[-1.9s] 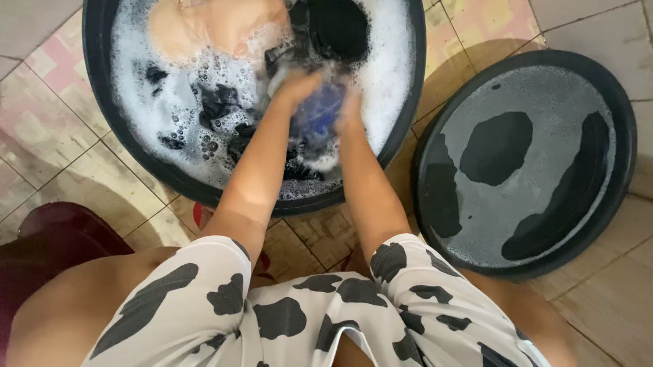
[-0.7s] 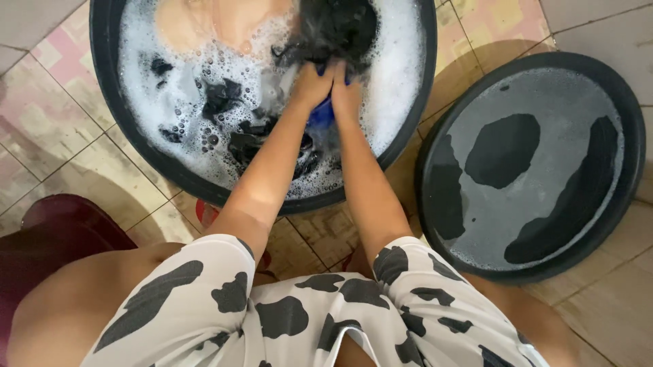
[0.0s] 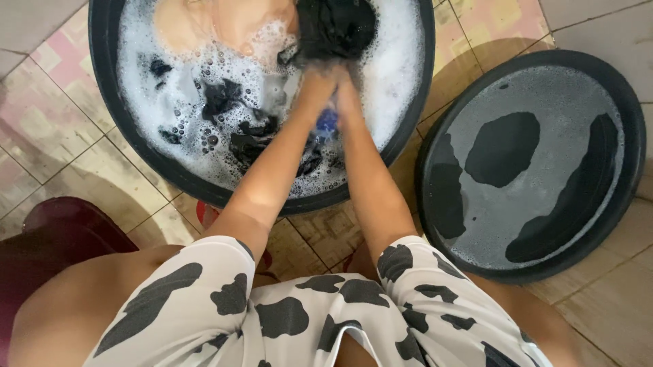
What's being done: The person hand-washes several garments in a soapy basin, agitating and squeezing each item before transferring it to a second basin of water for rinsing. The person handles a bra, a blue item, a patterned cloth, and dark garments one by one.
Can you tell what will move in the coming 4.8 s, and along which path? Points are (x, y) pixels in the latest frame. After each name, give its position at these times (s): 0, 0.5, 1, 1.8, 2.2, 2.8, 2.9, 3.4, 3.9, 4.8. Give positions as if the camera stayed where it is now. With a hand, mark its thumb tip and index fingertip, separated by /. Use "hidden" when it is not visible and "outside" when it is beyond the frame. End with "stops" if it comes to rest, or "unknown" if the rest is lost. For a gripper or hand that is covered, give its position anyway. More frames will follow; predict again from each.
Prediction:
blue bra: (326, 118) (323, 118) (323, 117) (322, 104) (315, 94) (382, 48) (372, 46) (366, 47) (350, 39) (357, 55)
left hand: (337, 64)/(322, 65) (335, 61)/(323, 56) (334, 70)/(318, 64) (331, 62)/(317, 55) (333, 61)/(309, 49) (358, 5)/(366, 0) outside/(368, 1) (363, 8)/(366, 7) (361, 34)/(355, 42) (312, 48)/(347, 29)
right hand: (343, 66)/(331, 75) (341, 65)/(340, 75) (339, 69)/(335, 76) (340, 64)/(338, 73) (339, 59)/(347, 62) (427, 14)/(399, 2) (410, 14)/outside (410, 25)/(376, 15) (376, 37)/(356, 55) (395, 49)/(375, 14)

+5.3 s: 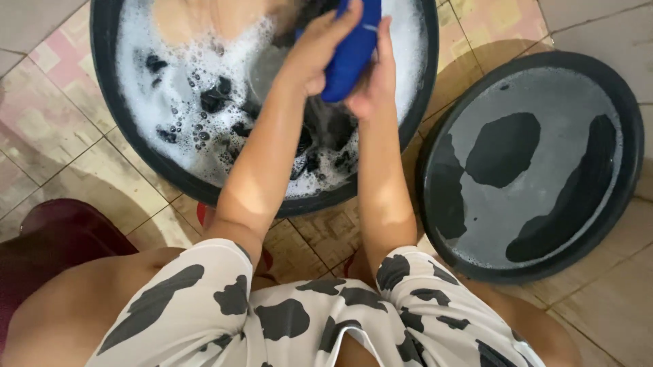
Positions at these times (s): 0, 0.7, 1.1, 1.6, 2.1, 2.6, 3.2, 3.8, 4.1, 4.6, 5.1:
blue bra: (352, 49) (352, 40) (354, 48) (404, 48) (502, 114) (509, 147) stops
beige bra: (218, 18) (218, 18) (218, 18) (218, 18) (218, 18) (218, 18) (246, 35) (269, 38) (242, 25) (268, 7) (317, 79)
left hand: (357, 14)/(366, 23) (355, 28)/(350, 44) (360, 45)/(347, 58) (320, 21)/outside (348, 60)/(313, 30) (332, 101)/(328, 89) (302, 74)/(283, 41) (290, 65)/(285, 48) (237, 18)/outside (282, 10)/outside (327, 50)/(310, 52)
right hand: (390, 28)/(345, 24) (365, 29)/(350, 48) (360, 42)/(351, 50) (449, 53)/(428, 34) (493, 111)/(487, 119) (362, 63)/(370, 42) (315, 74)/(325, 46) (340, 72)/(320, 49) (319, 67)/(306, 53) (336, 50)/(316, 29) (339, 58)/(337, 55)

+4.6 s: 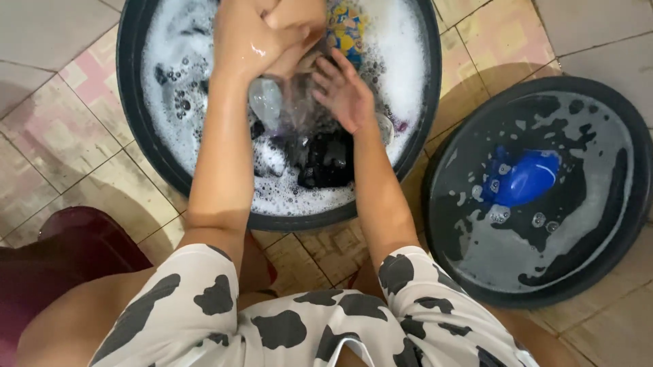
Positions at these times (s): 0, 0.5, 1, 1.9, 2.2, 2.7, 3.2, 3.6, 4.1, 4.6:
beige bra: (293, 33) (332, 96) (325, 106) (333, 96) (328, 103) (328, 98) (327, 98) (328, 101) stops
left hand: (303, 31)/(278, 17) (342, 69)/(325, 70) (333, 99)/(324, 101) (338, 75)/(337, 74) (327, 102)/(323, 104) (330, 85)/(326, 88) (330, 83)/(327, 88) (333, 88)/(331, 95) (339, 85)/(331, 80) (333, 85)/(326, 89)
right hand: (351, 70)/(333, 49) (353, 76)/(351, 73) (338, 93)/(348, 93) (346, 78)/(341, 86) (337, 91)/(333, 97) (340, 86)/(341, 90) (338, 85)/(338, 96) (338, 86)/(335, 98) (343, 82)/(334, 86) (342, 86)/(337, 92)

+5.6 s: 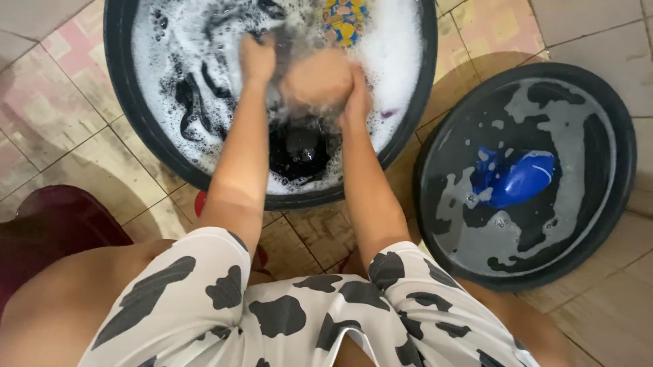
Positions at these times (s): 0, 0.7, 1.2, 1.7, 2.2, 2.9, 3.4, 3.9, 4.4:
beige bra: (317, 80) (328, 64) (299, 41) (328, 48) (312, 84) (300, 69) (307, 91) (318, 100) (310, 96)
left hand: (270, 35)/(258, 37) (315, 52)/(305, 25) (321, 19)/outside (314, 36)/(309, 25) (312, 62)/(305, 53) (285, 35)/(285, 32) (308, 61)/(298, 54) (314, 44)/(314, 59) (312, 47)/(318, 59)
right hand: (358, 67)/(350, 67) (340, 63)/(341, 46) (356, 50)/(356, 61) (363, 29)/(390, 13) (335, 50)/(350, 43) (327, 63)/(316, 56) (311, 67)/(312, 58) (318, 61)/(317, 57) (312, 59)/(320, 51)

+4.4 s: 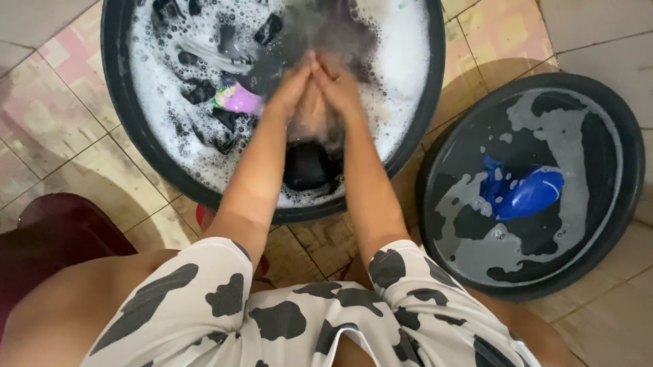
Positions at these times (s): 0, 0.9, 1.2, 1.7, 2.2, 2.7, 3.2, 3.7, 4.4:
beige bra: (311, 104) (319, 104) (316, 84) (297, 39) (317, 56) (296, 79) (323, 52) (335, 74) (321, 84)
left hand: (313, 56)/(319, 68) (328, 53)/(320, 65) (306, 35)/(308, 42) (318, 32)/(290, 16) (288, 33)/(310, 32) (292, 56)/(295, 57) (311, 16)/(307, 6) (336, 32)/(320, 32) (329, 68)/(311, 61)
right hand: (314, 68)/(320, 60) (334, 60)/(331, 66) (347, 52)/(330, 51) (350, 55)/(332, 45) (345, 58)/(334, 51) (305, 77)/(313, 81) (386, 40)/(372, 51) (357, 39)/(347, 41) (334, 69)/(326, 67)

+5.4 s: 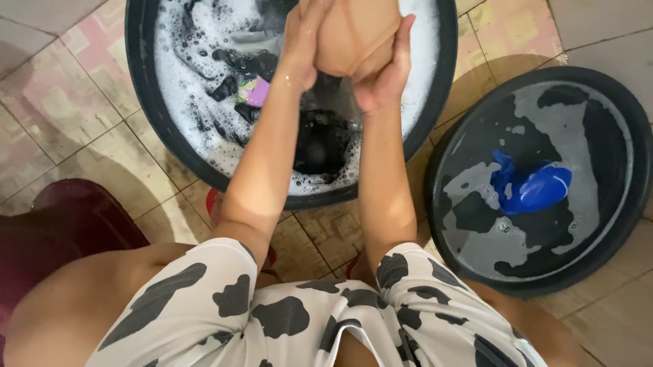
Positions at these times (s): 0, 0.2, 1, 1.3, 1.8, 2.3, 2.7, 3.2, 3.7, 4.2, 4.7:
beige bra: (354, 36) (347, 41) (346, 42) (324, 73) (318, 98) (339, 47) (320, 72) (318, 94) (338, 32) (334, 41) (334, 45)
left hand: outside (315, 4)/(337, 5) (345, 11)/(339, 43) (322, 33)/(317, 51) (312, 57)/(299, 59) (344, 8)/(337, 9) (332, 42)/(292, 23) (328, 73)/(302, 58) (310, 30)/(325, 9) (298, 17)/(314, 17) (275, 19)/(314, 10)
right hand: (416, 27)/(374, 3) (395, 33)/(363, 15) (363, 18)/(351, 31) (336, 45)/(339, 52) (324, 67)/(322, 72) (358, 22)/(351, 23) (344, 48)/(339, 54) (346, 68)/(325, 76) (387, 15)/(371, 5) (381, 20)/(362, 18) (370, 22)/(364, 33)

